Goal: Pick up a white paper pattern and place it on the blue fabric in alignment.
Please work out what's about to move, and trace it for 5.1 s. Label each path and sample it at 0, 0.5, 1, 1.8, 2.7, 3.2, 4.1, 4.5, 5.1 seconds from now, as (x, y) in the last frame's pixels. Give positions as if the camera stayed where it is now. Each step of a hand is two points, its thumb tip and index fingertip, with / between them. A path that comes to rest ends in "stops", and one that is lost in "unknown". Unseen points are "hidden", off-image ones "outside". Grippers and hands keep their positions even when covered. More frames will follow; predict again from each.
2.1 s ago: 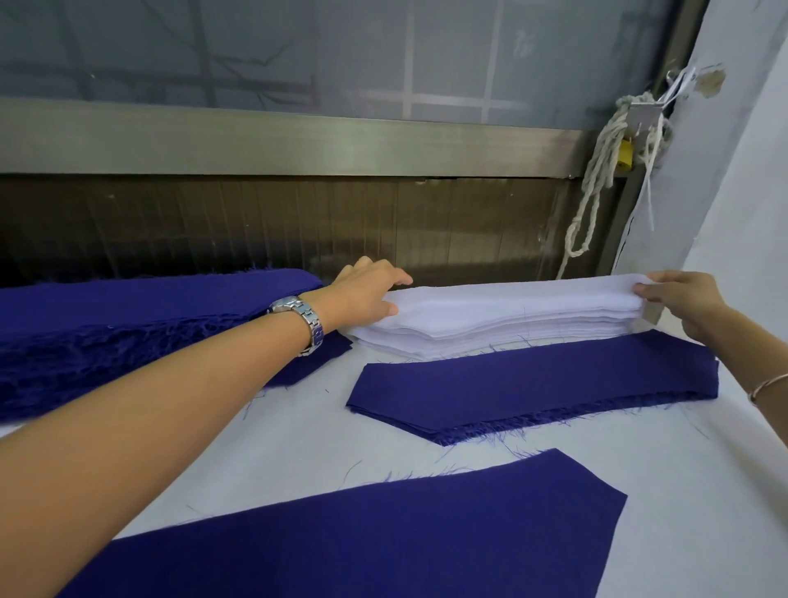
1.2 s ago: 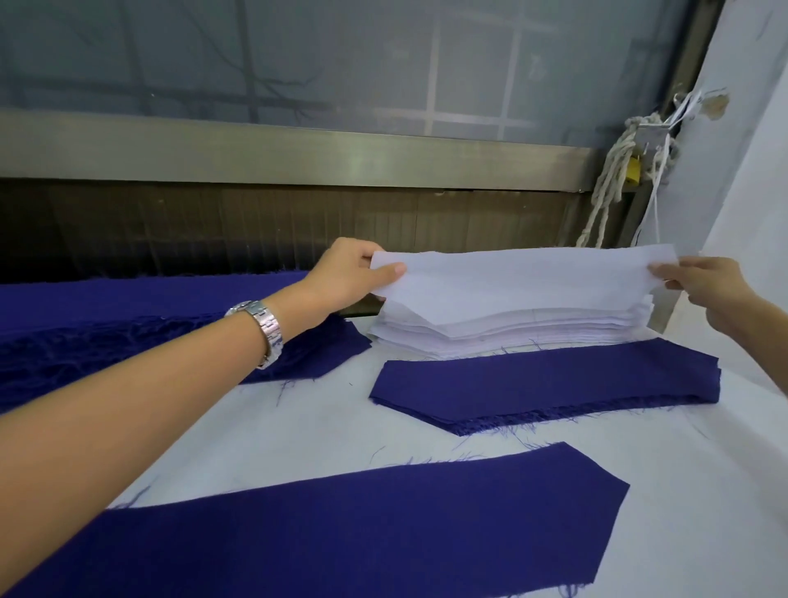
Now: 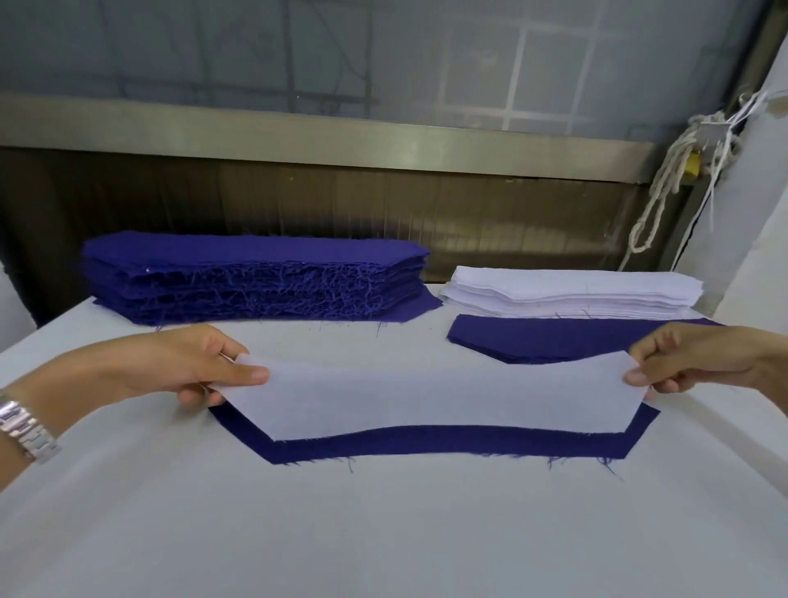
white paper pattern: (437, 397) (440, 417) (442, 416) (436, 417) (444, 429) stops
left hand: (273, 381)/(231, 397) (276, 400)/(242, 417) (279, 398)/(218, 389) (274, 393)/(225, 405) (293, 343)/(251, 361) (461, 270)/(453, 275) (487, 269)/(481, 274) (491, 271)/(480, 273) (490, 274)/(487, 263)
right hand: (631, 392)/(650, 392) (620, 406)/(649, 403) (614, 408)/(633, 407) (618, 402)/(630, 400) (628, 372)/(637, 374) (669, 270)/(668, 276) (687, 280)/(691, 290) (686, 282)/(684, 277) (696, 289)/(696, 277)

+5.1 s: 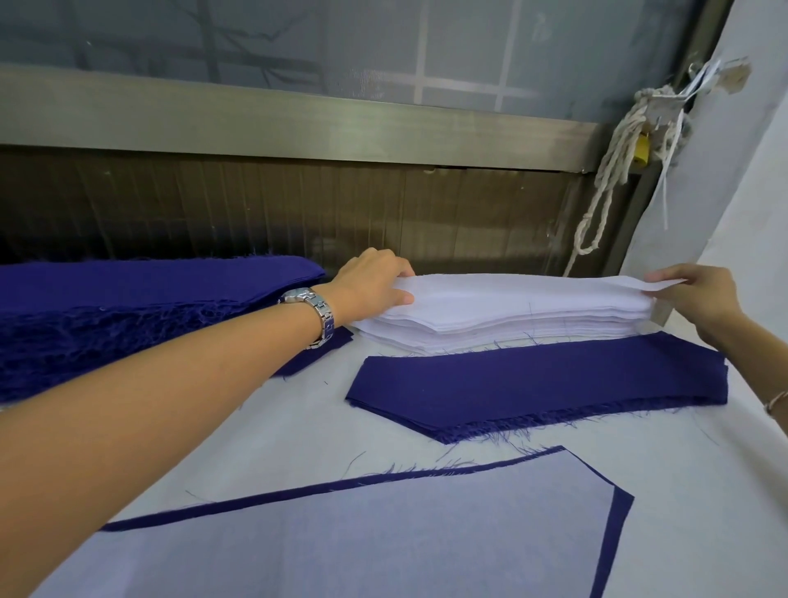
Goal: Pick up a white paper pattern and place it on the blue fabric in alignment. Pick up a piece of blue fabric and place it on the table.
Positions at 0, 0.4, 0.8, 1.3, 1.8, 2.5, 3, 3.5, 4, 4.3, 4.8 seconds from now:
white paper pattern: (523, 295) (522, 284) (523, 263) (458, 305) (363, 424) (334, 534) stops
left hand: (412, 293)/(410, 278) (415, 273)/(405, 274) (393, 237)/(384, 254) (276, 285)/(276, 299) (74, 451)/(82, 482) (16, 575)/outside (21, 577)/outside (16, 595)/outside outside outside outside
right hand: (650, 294)/(649, 280) (648, 285)/(648, 280) (660, 256)/(661, 253) (634, 296)/(632, 311) (588, 383)/(600, 380) (569, 454)/(555, 450) (575, 470)/(586, 460) (577, 477)/(587, 464) (578, 483)/(597, 465) (586, 467)/(609, 459) (538, 415)/(565, 428)

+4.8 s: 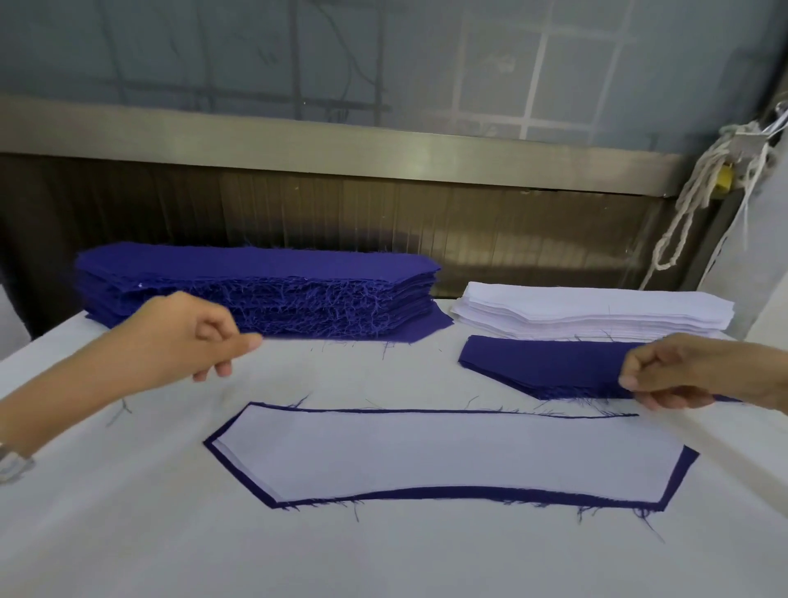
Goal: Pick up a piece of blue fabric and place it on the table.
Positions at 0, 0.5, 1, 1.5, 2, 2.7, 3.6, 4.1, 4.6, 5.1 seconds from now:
blue fabric piece: (261, 264) (261, 264) (257, 256) (257, 256) (262, 254) (261, 248) (259, 224) (367, 276) (456, 409) (454, 439)
left hand: (263, 341)/(235, 361) (270, 246)/(269, 245) (260, 266)/(262, 264) (263, 264)/(263, 263) (267, 264)/(257, 259) (251, 253)/(245, 239) (112, 195)/(99, 192) (211, 253)/(194, 233) (263, 378)/(242, 394) (258, 411)/(220, 426)
right hand: (617, 385)/(638, 403) (445, 256)/(444, 267) (413, 257)/(420, 254) (420, 246)/(421, 249) (427, 235)/(424, 239) (429, 230)/(427, 226) (450, 222)/(445, 218) (575, 260)/(571, 262) (658, 391)/(668, 384) (620, 424)/(623, 413)

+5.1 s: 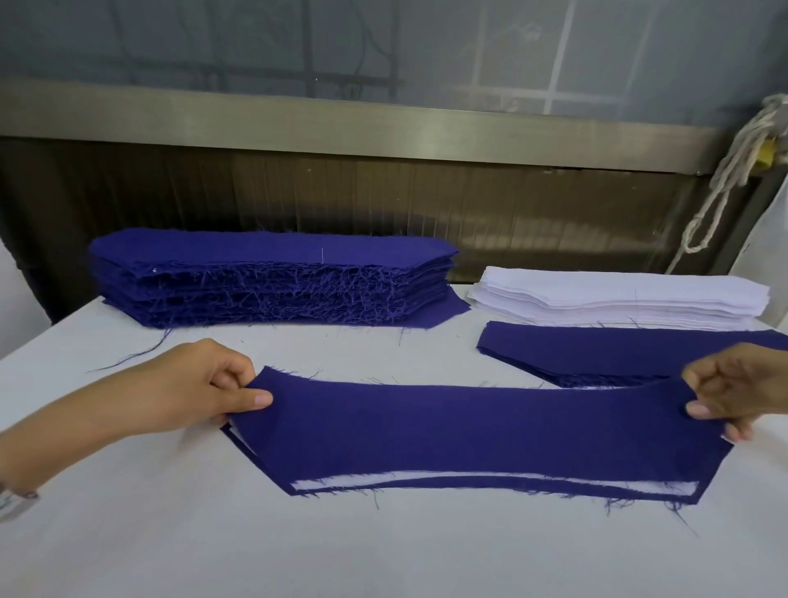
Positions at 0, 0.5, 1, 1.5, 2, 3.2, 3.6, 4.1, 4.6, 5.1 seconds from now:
blue fabric piece: (478, 429) (478, 432) (472, 445) (473, 444) (479, 446) (489, 425) (560, 344) (642, 316) (651, 344) (652, 349)
left hand: (275, 397)/(238, 412) (271, 396)/(252, 417) (277, 416)/(245, 423) (271, 414)/(231, 413) (270, 415)/(223, 418) (281, 399)/(283, 401) (361, 331)/(368, 343) (487, 305)/(483, 317) (503, 327)/(488, 340) (501, 329)/(488, 340)
right hand: (643, 413)/(646, 401) (649, 419)/(647, 413) (668, 423)/(669, 412) (685, 427)/(688, 412) (669, 419)/(697, 417) (718, 407)/(719, 417) (758, 329)/(751, 325) outside (779, 327)/outside outside

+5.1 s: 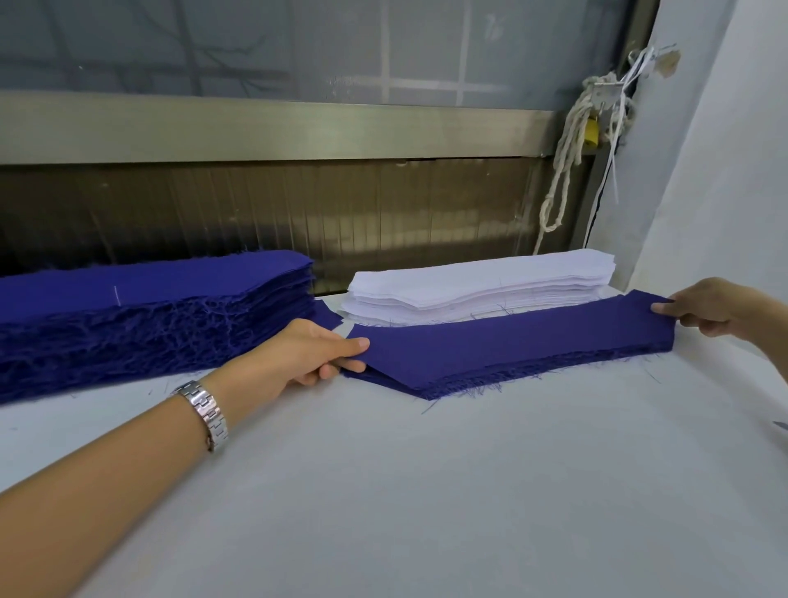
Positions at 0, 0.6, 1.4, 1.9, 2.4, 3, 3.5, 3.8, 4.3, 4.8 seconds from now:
blue fabric piece: (511, 340) (512, 340) (185, 409) stops
blue fabric piece: (129, 281) (129, 281) (129, 281) (129, 281) (106, 287) (114, 286) (112, 283) (106, 278) (101, 271) (110, 269)
left hand: (369, 342)/(360, 355) (375, 345)/(360, 368) (338, 343)/(310, 364) (116, 290)/(113, 282) outside outside outside outside outside outside
right hand: (657, 319)/(693, 311) (660, 314)/(685, 309) (641, 298)/(648, 294) (399, 246)/(395, 250) (284, 251)/(294, 262) (291, 246)/(299, 252) (292, 238)/(294, 232) (289, 240)/(286, 234) (291, 266)/(285, 263) (296, 256)/(289, 253)

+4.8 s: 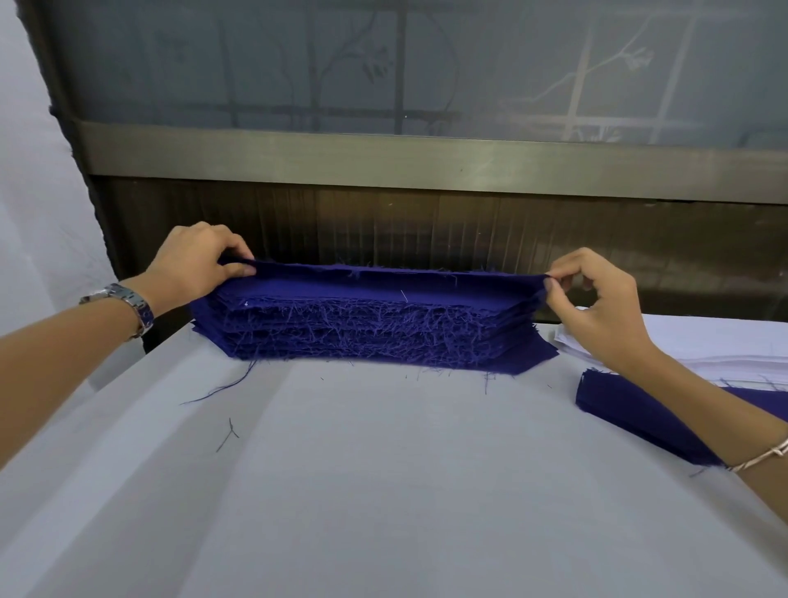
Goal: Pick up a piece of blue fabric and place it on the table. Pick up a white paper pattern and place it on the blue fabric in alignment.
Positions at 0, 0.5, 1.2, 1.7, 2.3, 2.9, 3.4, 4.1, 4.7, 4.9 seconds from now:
blue fabric piece: (384, 271) (386, 255) (546, 483) (567, 521) (564, 519) (598, 519) stops
white paper pattern: (712, 335) (712, 335) (712, 335) (712, 335) (712, 335) (712, 335) (735, 338) (727, 339) (753, 329) (757, 331)
left hand: (249, 266)/(251, 257) (206, 225)/(196, 234) (304, 411)/(276, 422) (340, 457)/(288, 460) (335, 439)/(288, 436) (571, 313)/(555, 324) (599, 298)/(591, 316) (614, 307)/(588, 315) (609, 312)/(606, 298) (607, 306)/(610, 306)
right hand: (548, 285)/(544, 281) (586, 237)/(584, 236) outside outside outside outside outside outside outside outside

